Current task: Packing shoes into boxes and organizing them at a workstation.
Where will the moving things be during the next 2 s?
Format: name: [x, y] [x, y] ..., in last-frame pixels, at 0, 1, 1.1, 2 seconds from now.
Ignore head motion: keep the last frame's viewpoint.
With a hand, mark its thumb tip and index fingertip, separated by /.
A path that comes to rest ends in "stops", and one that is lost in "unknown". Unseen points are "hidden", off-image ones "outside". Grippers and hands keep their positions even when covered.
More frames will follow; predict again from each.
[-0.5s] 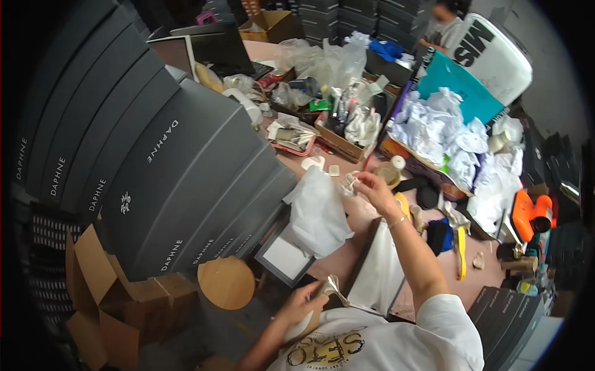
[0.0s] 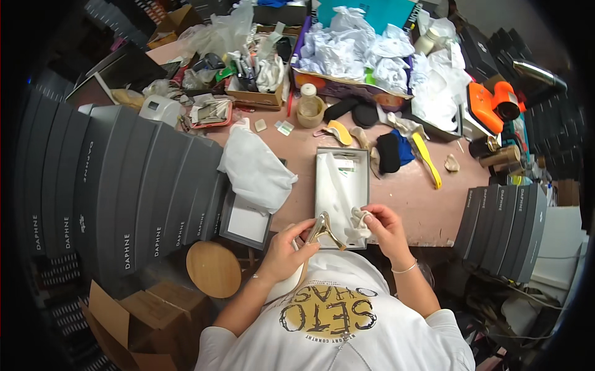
small off-white cloth: [359, 224] [360, 228] [348, 225] [347, 205]
right hand: [365, 218]/[361, 211] [357, 225]/[357, 216] [351, 232]/[349, 222] [345, 215]/[345, 205]

